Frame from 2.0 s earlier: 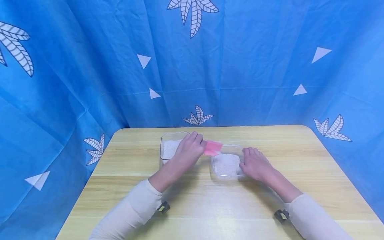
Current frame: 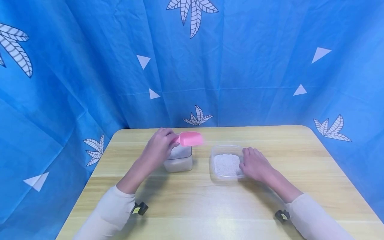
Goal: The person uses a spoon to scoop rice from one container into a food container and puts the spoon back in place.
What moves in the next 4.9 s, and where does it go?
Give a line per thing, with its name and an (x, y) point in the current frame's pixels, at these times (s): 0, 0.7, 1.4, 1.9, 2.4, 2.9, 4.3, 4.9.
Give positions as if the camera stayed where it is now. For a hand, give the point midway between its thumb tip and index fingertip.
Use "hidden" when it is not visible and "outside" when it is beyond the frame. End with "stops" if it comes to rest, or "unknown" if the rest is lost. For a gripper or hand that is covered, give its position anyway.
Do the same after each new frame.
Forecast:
pink plastic scoop: (190, 139) (180, 138) (173, 141) (172, 144) (172, 147) (175, 147) (178, 150) (179, 150)
left hand: (177, 141) (166, 140) (160, 143) (158, 144) (160, 144) (164, 146) (175, 147) (174, 145)

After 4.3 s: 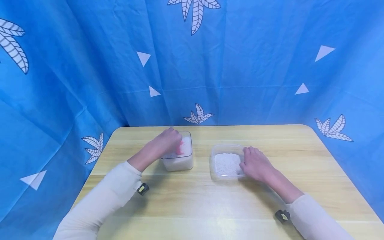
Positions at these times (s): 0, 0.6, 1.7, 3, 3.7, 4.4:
pink plastic scoop: (179, 149) (180, 149) (179, 147) (177, 146) (176, 142) (181, 140)
left hand: (175, 146) (174, 144) (169, 144) (162, 147) (163, 145) (167, 142)

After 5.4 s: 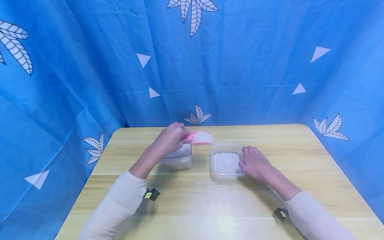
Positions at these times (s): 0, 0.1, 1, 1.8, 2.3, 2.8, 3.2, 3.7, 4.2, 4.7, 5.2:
pink plastic scoop: (202, 138) (204, 138) (216, 143) (217, 144) (217, 143) (214, 139) (207, 137) (195, 135) (184, 133) (177, 134) (171, 136)
left hand: (188, 140) (190, 140) (201, 138) (204, 137) (204, 137) (200, 135) (194, 135) (181, 136) (170, 135) (163, 137) (157, 138)

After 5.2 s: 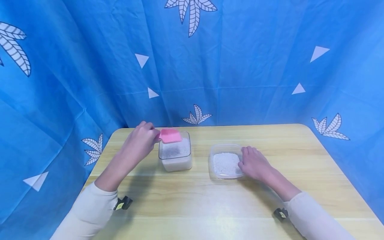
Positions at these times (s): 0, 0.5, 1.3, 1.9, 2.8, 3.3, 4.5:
pink plastic scoop: (170, 136) (164, 142) (163, 149) (167, 153) (171, 153) (175, 154) (177, 154)
left hand: (156, 138) (151, 140) (153, 146) (159, 147) (162, 150) (169, 149) (169, 149)

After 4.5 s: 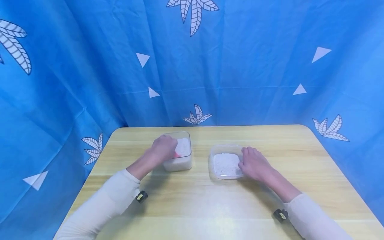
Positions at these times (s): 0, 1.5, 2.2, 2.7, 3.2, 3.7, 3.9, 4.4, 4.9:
pink plastic scoop: (177, 154) (177, 149) (177, 148) (176, 146) (175, 144) (176, 142) (177, 141) (185, 140) (195, 142)
left hand: (169, 149) (167, 150) (165, 149) (163, 149) (161, 148) (162, 146) (163, 145) (171, 145) (181, 144)

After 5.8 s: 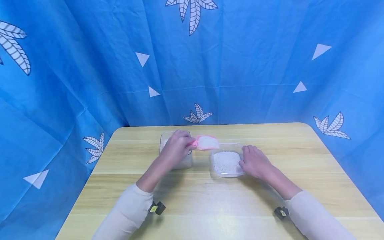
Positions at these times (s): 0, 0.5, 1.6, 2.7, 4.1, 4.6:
pink plastic scoop: (206, 143) (211, 145) (214, 147) (217, 145) (208, 144) (203, 143)
left hand: (194, 145) (199, 146) (201, 146) (205, 141) (196, 144) (191, 143)

